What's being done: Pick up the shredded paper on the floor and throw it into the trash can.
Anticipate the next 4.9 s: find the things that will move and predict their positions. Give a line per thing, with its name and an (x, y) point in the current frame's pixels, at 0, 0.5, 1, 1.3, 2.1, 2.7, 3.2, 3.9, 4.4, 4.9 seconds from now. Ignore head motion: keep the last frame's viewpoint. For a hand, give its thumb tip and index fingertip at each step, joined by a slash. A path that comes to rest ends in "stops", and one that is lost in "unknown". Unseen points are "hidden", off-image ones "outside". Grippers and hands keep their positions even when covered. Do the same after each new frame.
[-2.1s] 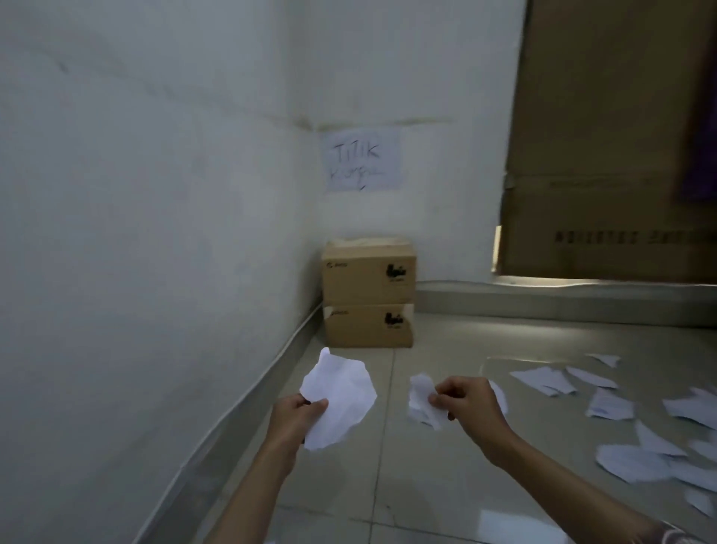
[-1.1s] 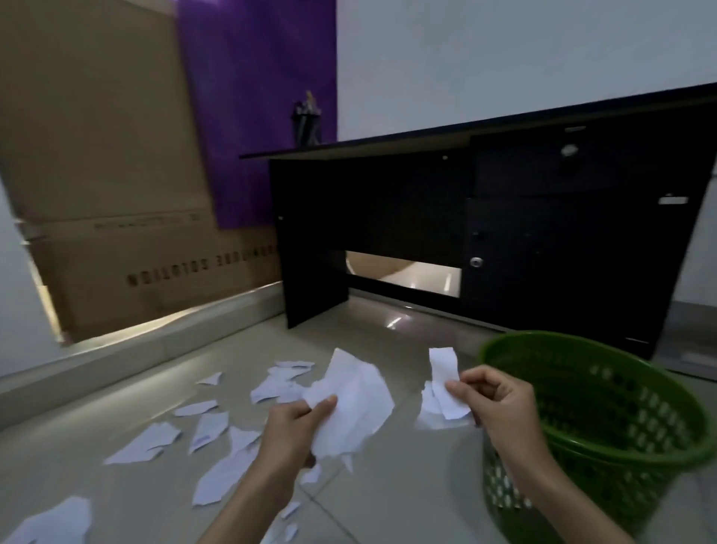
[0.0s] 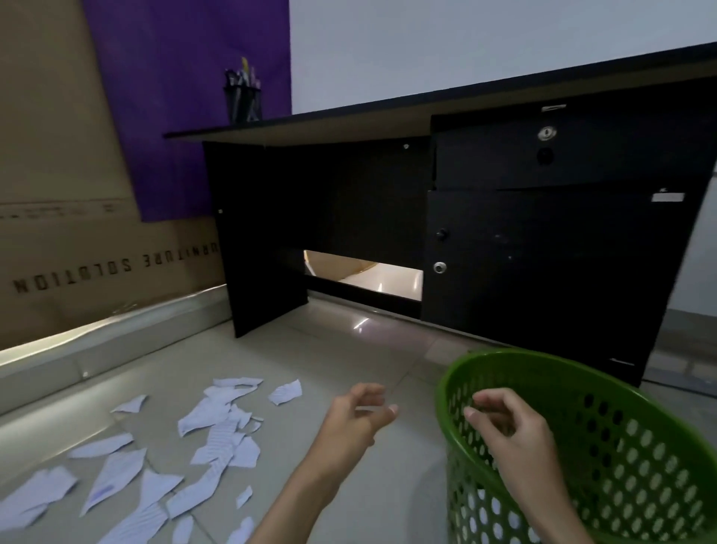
left hand: (394, 402)/(390, 385) (125, 411)/(131, 404) unknown
right hand: (463, 408)/(468, 403) (175, 393)/(171, 397) outside unknown

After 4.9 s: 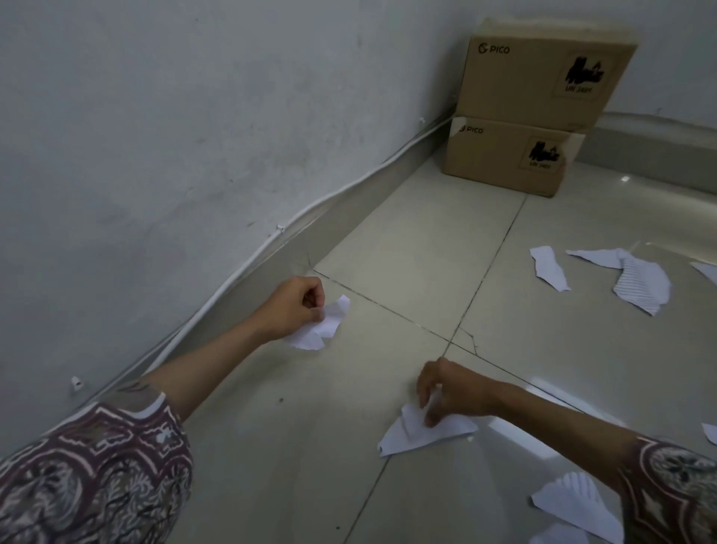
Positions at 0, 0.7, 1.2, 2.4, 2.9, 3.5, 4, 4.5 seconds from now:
notched white paper scrap: (322, 326) (404, 368) outside hidden hidden hidden hidden hidden
rectangular white paper scrap: (419, 416) (435, 393) (607, 290) hidden hidden hidden hidden hidden
large triangular white paper scrap: (426, 433) (454, 422) (614, 336) hidden hidden hidden hidden hidden
left hand: (314, 315)/(315, 310) (344, 330)/(348, 317) (476, 261)/(478, 263) unknown
right hand: (426, 422)/(424, 413) (445, 398)/(431, 377) (598, 295)/(640, 301) unknown

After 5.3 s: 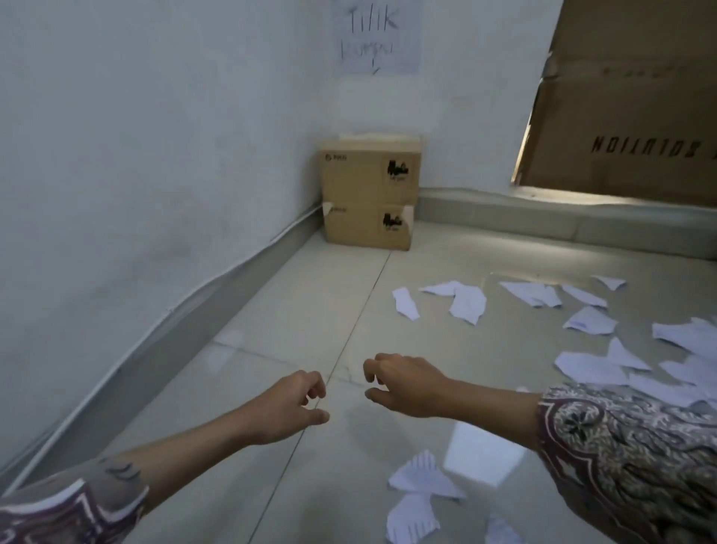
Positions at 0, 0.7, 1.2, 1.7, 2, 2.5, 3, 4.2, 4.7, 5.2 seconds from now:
small printed paper scrap: hidden outside outside (332, 543) outside outside outside outside (379, 408) (464, 333)
pointed white paper scrap: (425, 478) (425, 478) (425, 478) (416, 480) (416, 480) (434, 474) (451, 479) (411, 517) (459, 398) (592, 366)
large printed paper scrap: hidden outside outside outside outside outside outside outside (421, 447) (532, 366)
rounded paper scrap with printed edge: (411, 519) (411, 519) (411, 519) (411, 519) (411, 519) (411, 519) (411, 519) (384, 510) (431, 386) (575, 348)
left hand: (333, 407)/(328, 393) outside outside (326, 533)/(329, 520) (336, 532)/(332, 532) (357, 542)/(350, 541) outside outside/(364, 540) (383, 405)/(379, 397) (462, 330)/(460, 332)
right hand: (365, 383)/(370, 369) (406, 460)/(410, 448) (418, 481)/(420, 468) (412, 486)/(402, 451) (413, 486)/(416, 466) (428, 478)/(429, 472) (443, 476)/(450, 475) (401, 511)/(418, 503) (451, 388)/(458, 392) (593, 361)/(614, 379)

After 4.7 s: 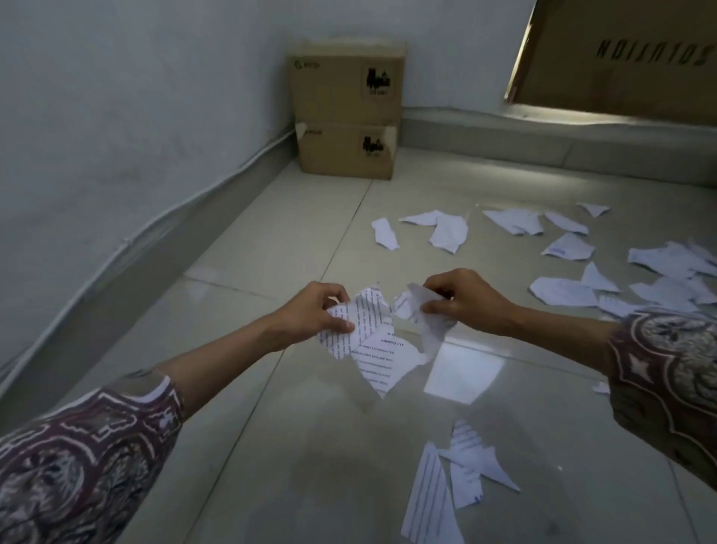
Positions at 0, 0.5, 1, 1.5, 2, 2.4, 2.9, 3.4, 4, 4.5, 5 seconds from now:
small printed paper scrap: (350, 325) (438, 245) (685, 188) outside hidden hidden hidden hidden hidden hidden hidden
pointed white paper scrap: (432, 316) (582, 276) outside hidden hidden hidden hidden hidden hidden hidden hidden
large printed paper scrap: (383, 354) (503, 265) outside outside hidden hidden hidden hidden hidden hidden hidden
rounded paper scrap with printed edge: (404, 305) (554, 260) outside hidden hidden hidden hidden hidden hidden hidden hidden
crossed pair of paper scraps: (472, 462) (472, 462) (472, 462) (472, 462) (472, 462) (472, 462) (472, 462) (472, 462) (472, 462) (479, 465) (494, 437)
left hand: (354, 324)/(350, 316) (436, 243)/(434, 246) (658, 176)/(660, 203) outside unknown
right hand: (425, 306)/(431, 309) (569, 272)/(587, 290) outside outside unknown

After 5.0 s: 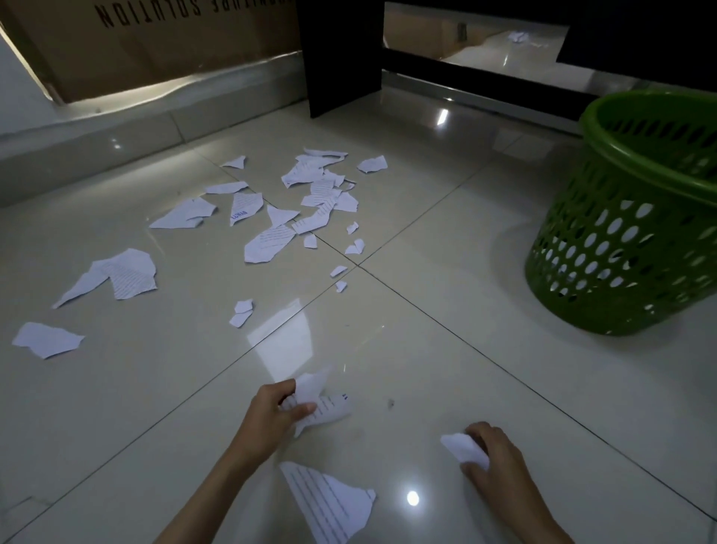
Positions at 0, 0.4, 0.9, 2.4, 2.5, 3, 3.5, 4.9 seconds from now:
crossed pair of paper scraps: (316, 402) (281, 393) (262, 396) (385, 273) (406, 254) (583, 125) outside hidden
long white paper scrap: (465, 450) (402, 440) (339, 509) (428, 294) (449, 274) (633, 152) outside hidden
triangular printed paper scrap: (330, 501) (330, 501) (323, 501) (381, 289) (395, 274) (532, 178) (652, 156) hidden
left hand: (316, 404)/(313, 401) (280, 397)/(287, 390) (258, 401)/(265, 395) (384, 260)/(408, 271) (410, 247)/(430, 246) (585, 125)/(613, 108) (716, 93)/(706, 101) (448, 67)/(444, 60)
right hand: (462, 469)/(460, 446) (387, 425)/(406, 425) (311, 501)/(319, 486) (406, 272)/(417, 266) (429, 254)/(439, 249) (621, 116)/(615, 120) outside (501, 66)/(506, 66)

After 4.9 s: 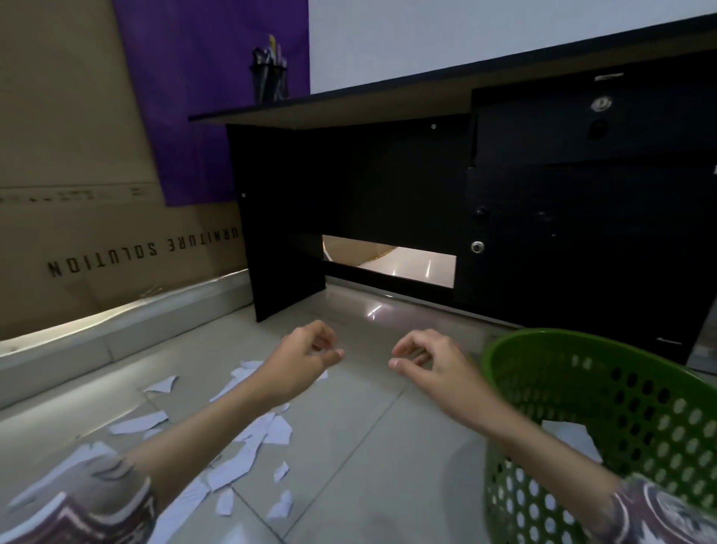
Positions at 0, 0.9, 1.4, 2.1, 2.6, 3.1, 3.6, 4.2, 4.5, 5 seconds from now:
tiny white paper bits: outside outside outside outside outside outside outside (202, 526) outside outside
left hand: (345, 350)/(341, 344) outside/(96, 536) outside outside outside outside outside outside outside outside
right hand: (388, 359)/(393, 358) (110, 496)/(139, 473) outside outside outside outside outside (195, 524)/(196, 519) outside outside

